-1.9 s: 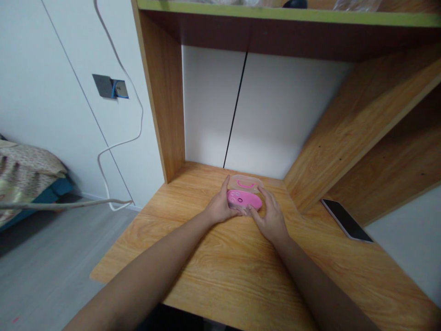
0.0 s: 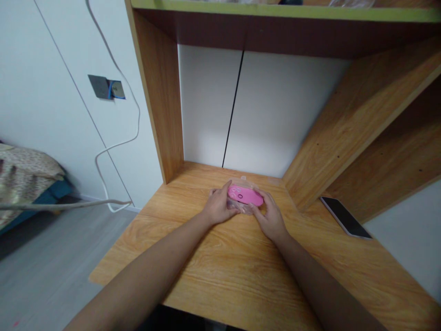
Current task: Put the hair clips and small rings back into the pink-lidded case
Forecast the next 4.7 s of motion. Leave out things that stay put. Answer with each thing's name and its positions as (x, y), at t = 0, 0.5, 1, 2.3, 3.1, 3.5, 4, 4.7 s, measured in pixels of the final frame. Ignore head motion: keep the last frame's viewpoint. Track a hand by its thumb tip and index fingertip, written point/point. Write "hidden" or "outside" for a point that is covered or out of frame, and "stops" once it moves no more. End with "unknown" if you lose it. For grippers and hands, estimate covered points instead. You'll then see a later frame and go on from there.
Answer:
clear plastic case with pink handle: (240, 200) (233, 190) (232, 189) (233, 185) stops
pink oval tray: (245, 196) (252, 192) (253, 196) (244, 202) (240, 202) (237, 206) (230, 205) (224, 211)
small dark ring: (240, 196) (246, 191) (247, 193) (237, 204) (235, 205) (231, 209) (226, 210) (223, 224)
left hand: (241, 212)/(233, 180) (231, 202)/(226, 180) (231, 200)/(225, 180) (247, 214)/(246, 191) (240, 213)/(243, 192) (238, 217)/(244, 194) (212, 192)/(219, 181) (204, 177)/(212, 184)
right hand: (251, 204)/(253, 190) (255, 199)/(261, 188) (251, 204)/(258, 190) (247, 211)/(252, 190) (252, 206)/(250, 193) (246, 208)/(245, 202) (240, 210)/(244, 210) (239, 219)/(240, 221)

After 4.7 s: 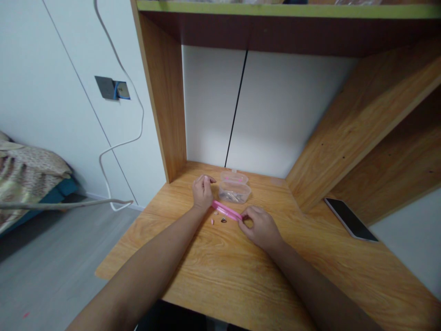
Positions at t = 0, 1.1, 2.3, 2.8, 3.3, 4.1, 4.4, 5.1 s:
clear plastic case with pink handle: (234, 188) (234, 188) (234, 188) (240, 188) (239, 188) (244, 195) (244, 198) (243, 200)
pink oval tray: (227, 211) (244, 206) (205, 184) (202, 188) stops
left hand: (207, 177)/(215, 184) (238, 205)/(236, 202) (199, 184)/(196, 175) (230, 188)/(223, 181) (228, 187)/(224, 185) (233, 193)/(233, 192) (235, 197)/(235, 192) (231, 200)/(237, 191)
right hand: (241, 219)/(243, 221) (253, 207)/(251, 204) (247, 211)/(248, 192) (248, 211)/(246, 196) (247, 210)/(245, 206) (259, 199)/(258, 195) (259, 199)/(254, 194) (256, 203)/(250, 197)

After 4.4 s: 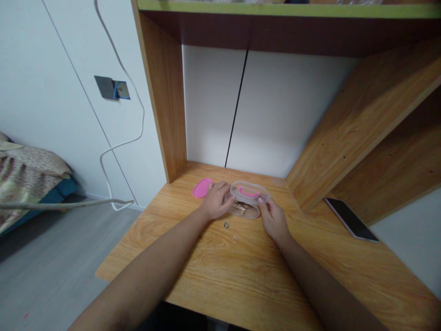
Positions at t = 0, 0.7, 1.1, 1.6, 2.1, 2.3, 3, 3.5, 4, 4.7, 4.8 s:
clear plastic case with pink handle: (247, 199) (243, 200) (244, 201) (247, 201) (248, 198) (244, 193) (245, 189) (242, 189) (240, 187) stops
rose-gold wire hair clip: hidden hidden hidden hidden (241, 234) (241, 234) (241, 234) (241, 234) (241, 234) (236, 229) (236, 223)
left hand: (236, 197)/(236, 192) (232, 200)/(238, 191) (232, 204)/(238, 195) (234, 206)/(238, 191) (235, 201)/(237, 187) (229, 189)/(233, 183) (233, 191)/(232, 182) (233, 194)/(234, 188) (228, 194)/(230, 190) (226, 195)/(231, 185) (227, 195)/(231, 184)
right hand: (259, 199)/(255, 194) (257, 203)/(251, 197) (257, 204)/(251, 198) (261, 205)/(255, 198) (255, 209)/(257, 196) (248, 212)/(254, 193) (255, 201)/(257, 193) (255, 201)/(259, 190) (252, 206)/(248, 201) (239, 229)/(236, 227) (240, 225)/(235, 222)

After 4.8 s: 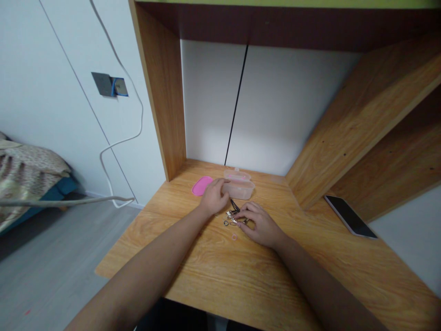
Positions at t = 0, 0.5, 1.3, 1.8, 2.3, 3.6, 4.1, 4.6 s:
rose-gold wire hair clip: (235, 221) (236, 214) (238, 216) (241, 210) (243, 202) (238, 188) (240, 191) (239, 196)
rose-gold wire hair clip: hidden hidden hidden (247, 212) (258, 208) (250, 199) (265, 195) (264, 193)
left hand: (226, 193)/(230, 182) (226, 193)/(228, 182) (226, 193)/(227, 178) (226, 188)/(226, 175) (246, 212)/(246, 204) (236, 192)/(239, 193) (237, 193)/(243, 192) (235, 195)/(243, 190)
right hand: (239, 222)/(234, 220) (241, 214)/(237, 210) (241, 220)/(234, 213) (244, 215)/(237, 205) (249, 207)/(246, 201) (252, 203)/(248, 201) (265, 197)/(263, 199) (261, 196)/(261, 196)

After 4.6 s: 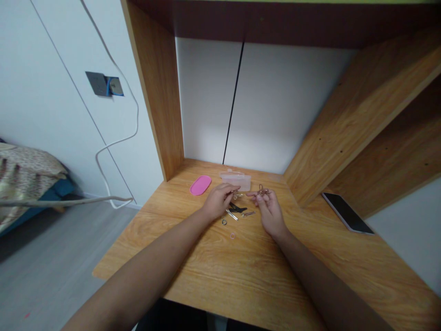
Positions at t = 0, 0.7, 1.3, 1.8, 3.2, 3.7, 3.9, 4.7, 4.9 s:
rose-gold wire hair clip: (237, 195) (240, 187) (243, 190) (242, 199) (228, 182) (232, 182) (233, 183) hidden hidden
rose-gold wire hair clip: (262, 191) (258, 189) (256, 193) (247, 201) hidden hidden hidden hidden hidden
left hand: (233, 193)/(241, 189) (241, 196)/(245, 198) (243, 200)/(245, 201) (244, 205)/(246, 204) (229, 186)/(230, 185) (232, 190)/(231, 189) (232, 189)/(231, 189) (229, 188)/(232, 185) (229, 188)/(231, 184)
right hand: (258, 195)/(259, 195) (254, 196)/(254, 195) (249, 201)/(252, 197) (246, 203)/(245, 203) (248, 203)/(254, 183) (248, 204)/(247, 191) (248, 204)/(247, 191) (250, 203)/(248, 189) (252, 201)/(250, 189)

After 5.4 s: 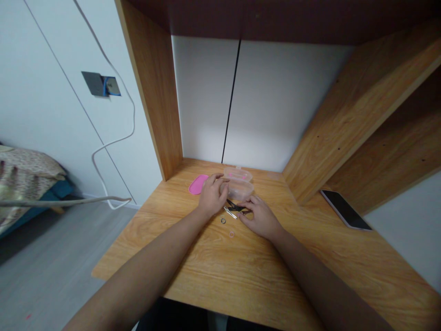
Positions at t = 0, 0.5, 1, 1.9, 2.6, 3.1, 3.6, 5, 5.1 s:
black snap hair clip: (232, 204) (232, 204) (237, 200) (244, 192) (234, 181) (237, 181) (244, 192) stops
black snap hair clip: (239, 208) (239, 207) (243, 203) (250, 194) (249, 191) (255, 186) (252, 189) stops
left hand: (227, 186)/(230, 182) (230, 190)/(235, 187) (235, 197)/(239, 196) (239, 199)/(244, 197) (234, 188)/(235, 189) (236, 190)/(236, 194) (238, 195)/(239, 194) (240, 197)/(238, 200) (241, 200)/(240, 201)
right hand: (240, 214)/(236, 207) (242, 210)/(241, 213) (242, 210)/(235, 200) (253, 198)/(248, 187) (253, 196)/(249, 197) (251, 196)/(251, 195) (247, 199)/(248, 202) stops

